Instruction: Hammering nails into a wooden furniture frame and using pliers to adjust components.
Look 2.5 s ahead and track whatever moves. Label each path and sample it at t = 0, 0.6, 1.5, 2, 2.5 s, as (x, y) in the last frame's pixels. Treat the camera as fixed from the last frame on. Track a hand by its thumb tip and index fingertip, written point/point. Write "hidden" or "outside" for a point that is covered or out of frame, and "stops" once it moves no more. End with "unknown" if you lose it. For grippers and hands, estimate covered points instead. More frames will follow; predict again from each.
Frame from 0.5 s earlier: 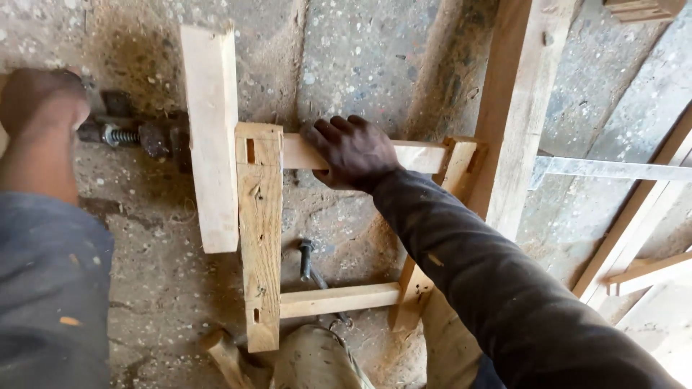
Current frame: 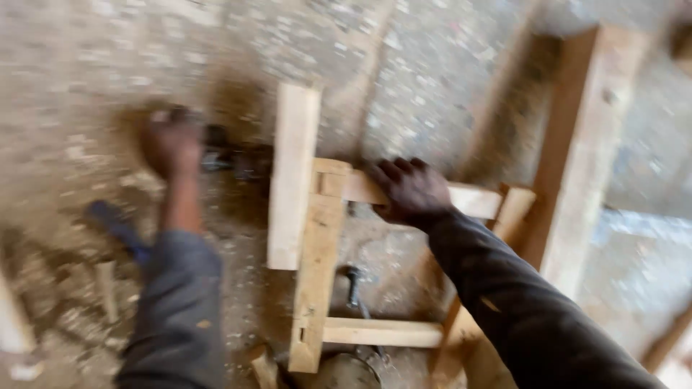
small metal nails: hidden (227, 11) (190, 7) (197, 10) outside
left hand: (181, 112)/(178, 121) (217, 32)/(222, 37) (204, 16)/(209, 9) (197, 31)/(205, 15) outside

